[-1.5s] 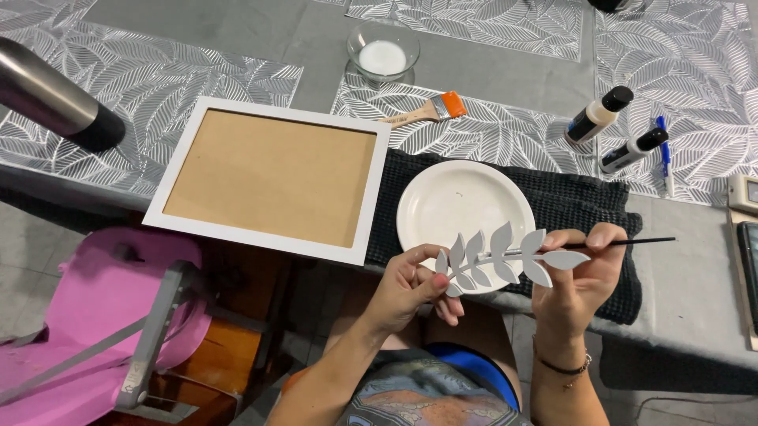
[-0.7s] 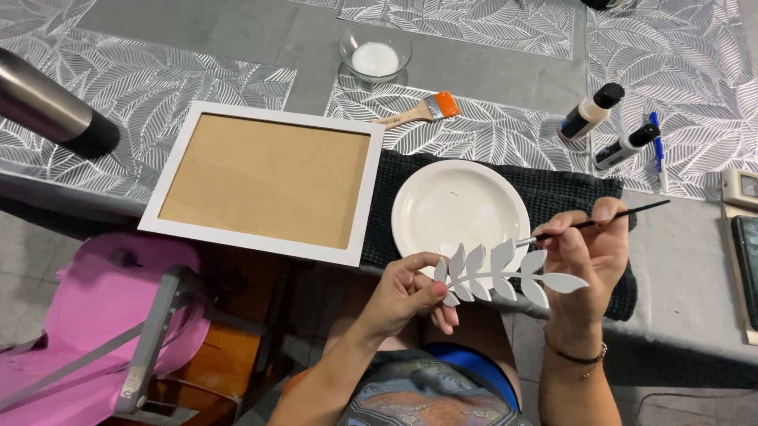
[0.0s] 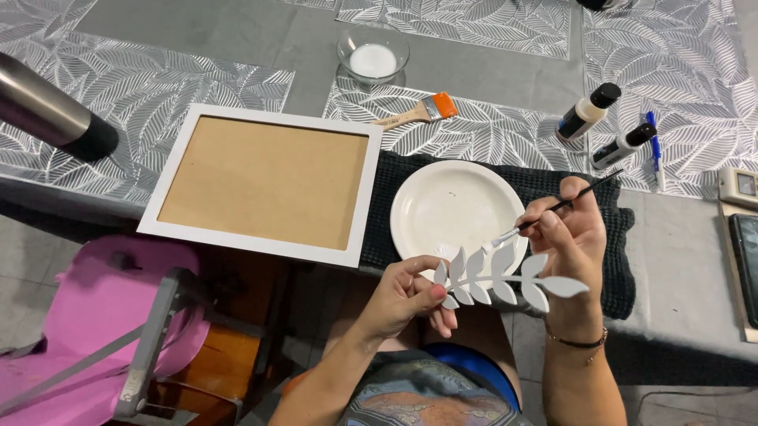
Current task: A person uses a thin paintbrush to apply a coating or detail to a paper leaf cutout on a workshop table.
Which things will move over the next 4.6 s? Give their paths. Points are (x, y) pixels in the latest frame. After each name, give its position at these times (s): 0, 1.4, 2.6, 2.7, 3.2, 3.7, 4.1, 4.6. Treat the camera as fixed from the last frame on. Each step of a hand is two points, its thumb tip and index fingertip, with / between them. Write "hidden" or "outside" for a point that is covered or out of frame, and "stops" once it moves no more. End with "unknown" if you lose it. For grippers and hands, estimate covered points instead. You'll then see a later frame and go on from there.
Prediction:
white leaf branch cutout: (505, 278) (507, 270) (480, 251) (481, 251) (482, 250) (482, 249) (483, 239) (484, 236)
thin black paintbrush: (555, 208) (578, 217) (621, 250) (624, 250) (628, 254) (623, 277) (649, 295) (597, 289)
left hand: (446, 291)/(455, 273) (447, 288)/(454, 271) (443, 289)/(438, 264) (442, 288)/(436, 263) (442, 286)/(437, 263) (444, 290)/(440, 265) (435, 274)/(435, 263) (438, 274)/(448, 267)
right hand: (547, 212)/(569, 194) (556, 224)/(584, 214) (557, 243)/(604, 242) (567, 242)/(619, 244) (565, 247)/(615, 247) (557, 266)/(605, 269) (632, 279)/(689, 305) (572, 274)/(602, 289)

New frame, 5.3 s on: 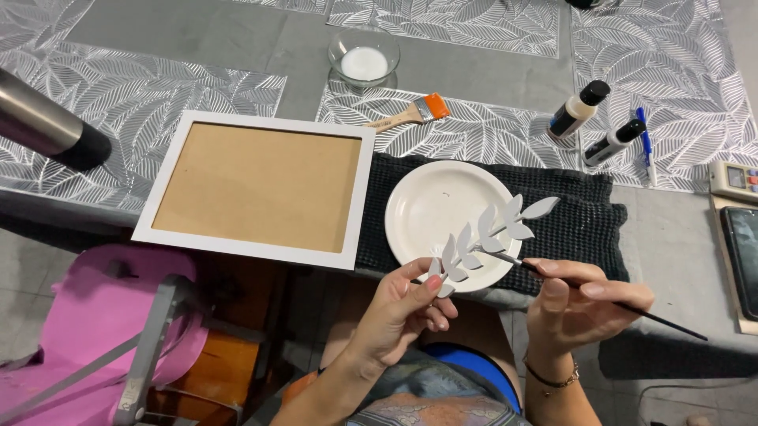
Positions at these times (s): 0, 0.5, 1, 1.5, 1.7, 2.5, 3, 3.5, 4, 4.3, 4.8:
white leaf branch cutout: (487, 240) (488, 252) (491, 287) (492, 292) (491, 292) (478, 226) (473, 224) stops
thin black paintbrush: (592, 293) (617, 288) (582, 260) (587, 254) (588, 260) (614, 276) (578, 297) (582, 298) (598, 304) (609, 287) (618, 278)
right hand: (558, 281)/(598, 288) (591, 282)/(620, 284) (564, 269)/(586, 260) (549, 264)/(573, 256) (550, 269)/(579, 263) (598, 274)/(626, 275) (547, 283)/(588, 290) (546, 280)/(591, 292) (567, 285)/(611, 294) (587, 277)/(623, 282) (599, 268)/(631, 275)

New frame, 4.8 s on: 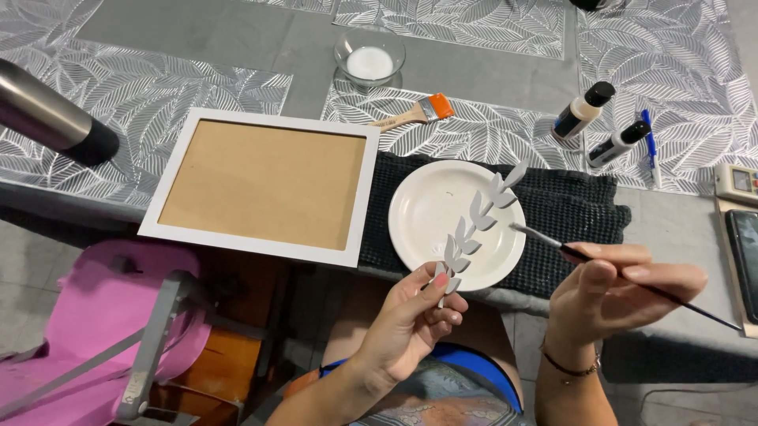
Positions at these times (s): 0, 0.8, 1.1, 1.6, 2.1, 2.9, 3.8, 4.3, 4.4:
white leaf branch cutout: (476, 225) (475, 222) (473, 222) (425, 227) (432, 238) (452, 252) stops
thin black paintbrush: (624, 277) (604, 253) (615, 269) (512, 254) (519, 258) (556, 343) (564, 346) (550, 344) (545, 341)
left hand: (444, 275)/(454, 273) (444, 274)/(453, 271) (442, 274)/(451, 270) (390, 254)/(383, 241) (396, 259)/(389, 248) (402, 275)/(390, 262) (404, 277)/(393, 266) stops
right hand: (605, 266)/(637, 274) (584, 243)/(619, 254) (590, 256)/(631, 269) (491, 251)/(512, 251) (489, 249)/(494, 255) (532, 322)/(574, 352) (538, 326)/(585, 352) (521, 325)/(568, 351) (519, 329)/(564, 352)

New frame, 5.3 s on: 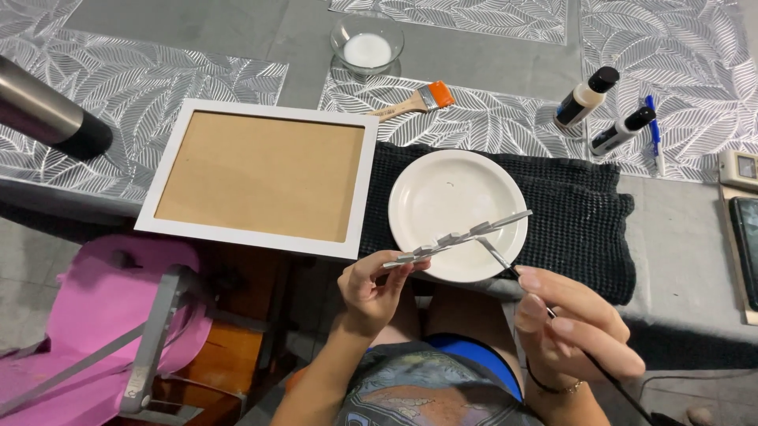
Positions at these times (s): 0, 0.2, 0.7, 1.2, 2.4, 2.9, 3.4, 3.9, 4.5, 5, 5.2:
white leaf branch cutout: (457, 240) (453, 229) (471, 238) (474, 239) (483, 244) (487, 249) (473, 237) (469, 245) (471, 246) stops
thin black paintbrush: (566, 331) (615, 307) (621, 303) (616, 281) (614, 276) (623, 270) (640, 292) (623, 311) (637, 314) (586, 331) (570, 335)
left hand: (406, 268)/(394, 257) (416, 270)/(408, 253) (436, 289)/(442, 274) (438, 290)/(448, 276) (441, 293)/(453, 276) (441, 293)/(446, 276) (429, 284)/(426, 267) (426, 288)/(420, 269) (427, 291)/(417, 273) stops
right hand: (533, 306)/(579, 328) (588, 290)/(637, 303) (589, 288)/(630, 298) (577, 275)/(618, 275) (586, 271)/(624, 273) (590, 263)/(652, 273) (686, 310)/(668, 300) (676, 341)/(638, 320) (652, 357)/(661, 326) (551, 311)/(615, 345) (538, 311)/(596, 347)

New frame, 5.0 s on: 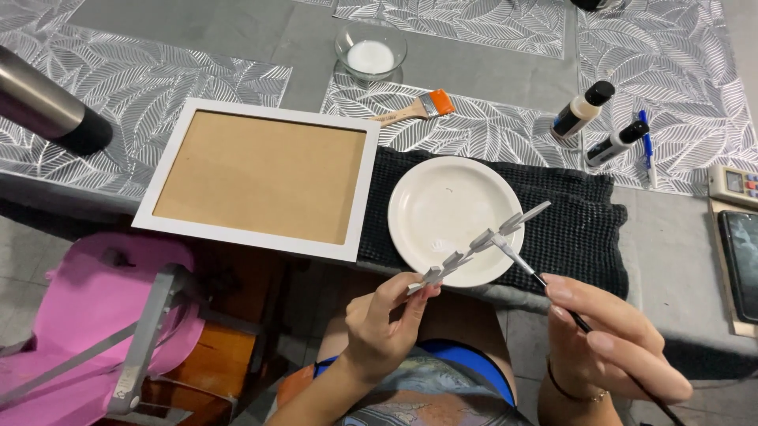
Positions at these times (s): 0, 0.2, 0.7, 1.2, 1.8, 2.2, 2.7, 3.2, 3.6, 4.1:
white leaf branch cutout: (476, 248) (479, 248) (481, 246) (481, 246) (472, 245) (472, 250) (478, 254) (483, 258) (486, 259) (488, 271)
thin black paintbrush: (589, 331) (572, 335) (586, 331) (584, 340) (658, 316) (608, 240) (583, 230) (583, 235) (581, 234) (580, 211)
left hand: (427, 291)/(419, 280) (431, 290)/(418, 278) (431, 290)/(419, 278) (432, 290)/(420, 278) (425, 286)/(419, 268) (423, 288)/(430, 264) (426, 290)/(432, 270) (430, 293)/(440, 273) (432, 294)/(442, 274) (430, 299)/(443, 281)
right hand: (554, 312)/(617, 345) (541, 311)/(598, 347) (555, 305)/(609, 343) (560, 320)/(610, 343) (671, 299)/(749, 373) (587, 243)/(615, 239) (569, 233)/(595, 228) (569, 238)/(598, 235) (569, 237)/(597, 230) (571, 215)/(592, 204)

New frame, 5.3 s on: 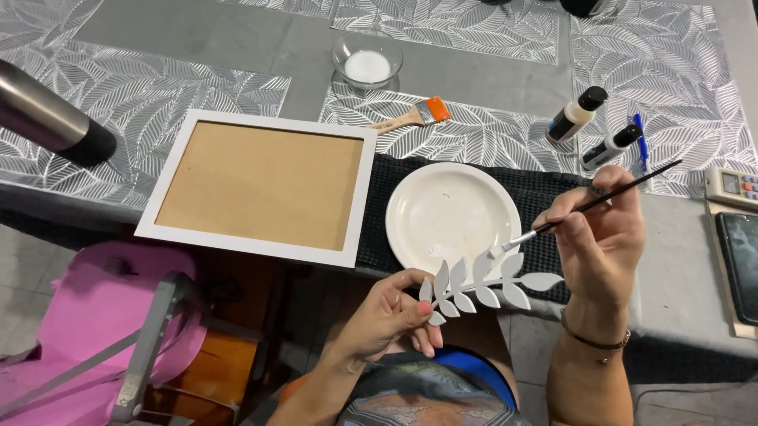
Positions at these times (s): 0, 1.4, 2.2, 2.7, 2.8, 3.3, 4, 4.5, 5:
white leaf branch cutout: (484, 285) (462, 247) stops
thin black paintbrush: (585, 207) (637, 205) (596, 180) (610, 250) (598, 253) (612, 261) (619, 257) (596, 297) (613, 307)
left hand: (429, 308)/(438, 290) (419, 287)/(414, 268) stops
right hand: (570, 217)/(595, 188) (628, 209)/(682, 165) (542, 203)/(603, 137) (550, 251)/(608, 229) (540, 256)/(595, 231) (548, 250)/(609, 239) (554, 248)/(614, 233) (536, 277)/(590, 285) (549, 280)/(604, 294)

